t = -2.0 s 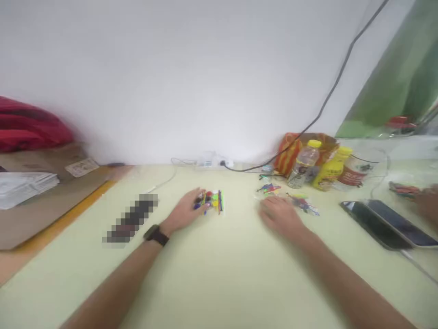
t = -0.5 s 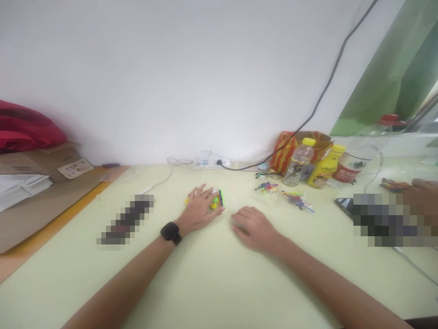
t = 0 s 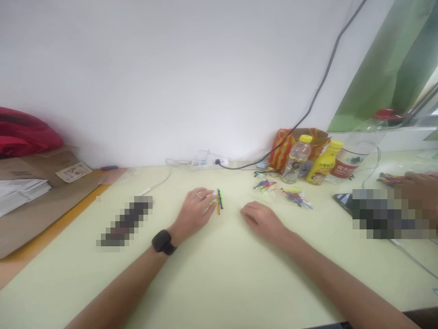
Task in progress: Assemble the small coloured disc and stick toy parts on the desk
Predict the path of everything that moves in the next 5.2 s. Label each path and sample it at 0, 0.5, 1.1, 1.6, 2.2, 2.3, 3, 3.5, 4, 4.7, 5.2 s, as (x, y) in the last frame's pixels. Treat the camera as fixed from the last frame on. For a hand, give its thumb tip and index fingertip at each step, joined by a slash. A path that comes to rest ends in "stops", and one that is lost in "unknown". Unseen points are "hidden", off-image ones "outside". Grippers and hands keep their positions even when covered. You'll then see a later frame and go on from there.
white plastic disc: hidden (234, 230) (228, 225) (229, 222) (231, 225) (232, 225) (231, 228) (233, 221) stops
white plastic stick: hidden hidden (239, 213) (237, 219) (227, 227) (228, 227) (229, 231) (236, 227) (233, 225) (234, 221) (236, 228)
left hand: (215, 204)/(220, 199) (234, 234)/(240, 230) (234, 230)/(231, 227) (235, 230)/(233, 222) (237, 230)/(237, 225) (237, 228)/(237, 224) (235, 230)/(234, 231) (233, 224)/(232, 221) (232, 221)/(230, 217) (233, 223)/(230, 220) (236, 228)/(233, 219)
right hand: (246, 216)/(241, 217) (250, 212)/(244, 216) (252, 216)/(243, 216) (241, 218)/(235, 220) (240, 226)/(236, 229) (241, 226)/(236, 229) (241, 230)/(240, 236) (245, 217)/(240, 206) (243, 215)/(246, 228) (246, 209)/(247, 229) (235, 222)/(241, 228)

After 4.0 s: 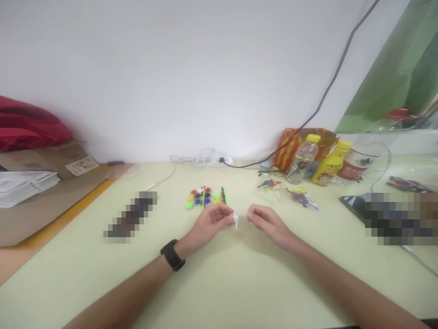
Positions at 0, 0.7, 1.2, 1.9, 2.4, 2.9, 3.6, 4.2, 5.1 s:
white plastic disc: (235, 218) (236, 217) (238, 219) (239, 220) (239, 218) (235, 213) (241, 220) (249, 212) (268, 203)
white plastic stick: (237, 222) (238, 218) (240, 225) (240, 221) (240, 218) (237, 214) (243, 228) (246, 210) (268, 202)
left hand: (235, 218)/(234, 214) (237, 220)/(233, 217) (239, 225)/(236, 216) (240, 227)/(235, 221) (239, 222)/(237, 216) (235, 215)/(234, 212) (241, 225)/(240, 222) (232, 221)/(233, 206) (226, 213)/(225, 200)
right hand: (247, 212)/(250, 225) (250, 207)/(251, 227) (239, 218)/(244, 225) (240, 221)/(242, 225) (243, 220)/(242, 223) (249, 206)/(246, 199) (243, 215)/(246, 217) (250, 215)/(246, 214) (234, 222)/(229, 205)

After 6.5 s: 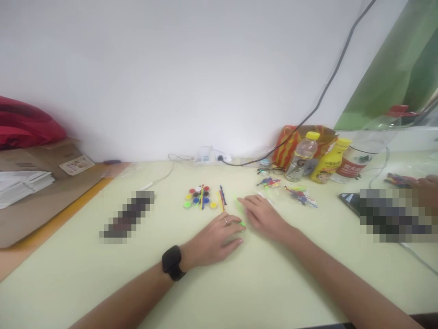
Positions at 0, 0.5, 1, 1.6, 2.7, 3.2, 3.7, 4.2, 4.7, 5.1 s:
green plastic disc: (243, 225) (241, 229) (234, 222) (230, 218) (231, 224) (233, 223) (233, 224) (235, 227) (236, 235) (239, 229)
green plastic stick: (240, 200) (239, 204) (246, 213) (243, 217) (245, 205) (228, 226) (229, 226) (233, 228) (239, 232) (238, 231)
left hand: (240, 242)/(248, 233) (239, 236)/(246, 229) (236, 229)/(236, 222) (236, 225)/(234, 219) (237, 231)/(235, 222) (238, 227)/(238, 221) (237, 227)/(238, 223) (240, 231)/(243, 226) (242, 237)/(240, 236) (239, 228)/(239, 222)
right hand: (249, 211)/(238, 202) (246, 216)/(238, 214) (250, 219)/(245, 219) (253, 224)/(253, 225) (251, 205)/(249, 207) (241, 224)/(237, 224) (243, 226)/(238, 227) (249, 231)/(244, 234) (245, 232)/(245, 235) (253, 217)/(249, 211)

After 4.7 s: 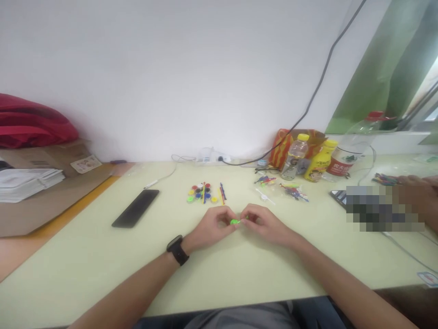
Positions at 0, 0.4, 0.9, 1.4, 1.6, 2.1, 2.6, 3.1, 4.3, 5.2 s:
green plastic disc: (235, 222) (237, 216) (237, 215) (238, 215) (236, 214) (237, 215) (236, 215) (238, 216) (238, 217) (261, 203)
green plastic stick: (237, 222) (236, 219) (237, 216) (239, 223) (237, 221) (238, 220) (238, 223) (238, 219) (239, 225) (257, 203)
left hand: (240, 225)/(238, 225) (237, 216)/(237, 213) (236, 215)/(235, 211) (238, 220)/(237, 215) (237, 216)/(235, 214) (238, 219)/(235, 215) (238, 219)/(234, 215) (239, 220)/(235, 217) (240, 221)/(237, 218) (220, 207)/(224, 202)
right hand: (243, 221)/(243, 225) (250, 207)/(246, 203) (248, 209)/(261, 226) (240, 217)/(243, 219) (245, 208)/(244, 200) (242, 214)/(243, 211) (246, 215)/(245, 196) (242, 216)/(244, 209) (241, 217)/(243, 214) (262, 206)/(258, 201)

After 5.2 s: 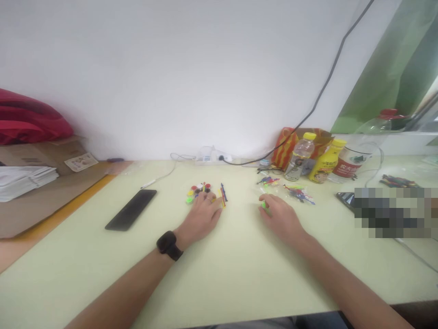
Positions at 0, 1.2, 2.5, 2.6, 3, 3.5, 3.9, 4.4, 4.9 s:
yellow plastic disc: hidden (237, 231) (237, 232) (237, 232) (237, 227) (240, 220) (238, 219) (238, 222) (240, 217)
yellow plastic stick: (223, 199) (243, 237) (246, 243) (246, 243) (243, 227) (234, 221) (240, 220) (240, 222) (239, 223)
left hand: (220, 209)/(225, 203) (242, 235)/(247, 226) (230, 209)/(231, 203) (229, 216)/(240, 212) (240, 232)/(241, 228) (246, 232)/(246, 223) (242, 224)/(243, 221) (241, 227)/(240, 225) (239, 218)/(240, 212)
right hand: (265, 208)/(260, 202) (248, 227)/(243, 228) (252, 235)/(244, 239) (252, 237)/(245, 239) (254, 228)/(253, 231) (247, 222)/(239, 223) (248, 224)/(240, 220) (249, 220)/(244, 216) (252, 218)/(247, 207)

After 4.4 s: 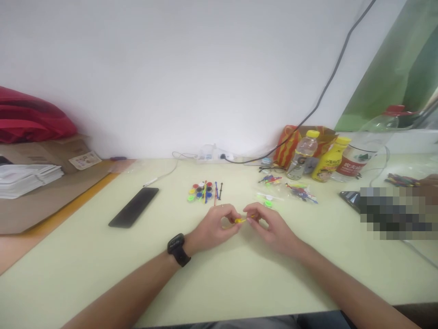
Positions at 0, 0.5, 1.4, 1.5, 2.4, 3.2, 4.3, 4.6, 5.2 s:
left hand: (242, 226)/(241, 224) (241, 217)/(241, 211) (243, 221)/(242, 217) stops
right hand: (250, 219)/(245, 215) (253, 217)/(249, 206) (246, 219)/(249, 216) (245, 219)/(249, 217) (260, 206)/(255, 203) (247, 217)/(248, 211) (246, 218)/(248, 214) (252, 212)/(252, 203) (257, 209)/(260, 222)

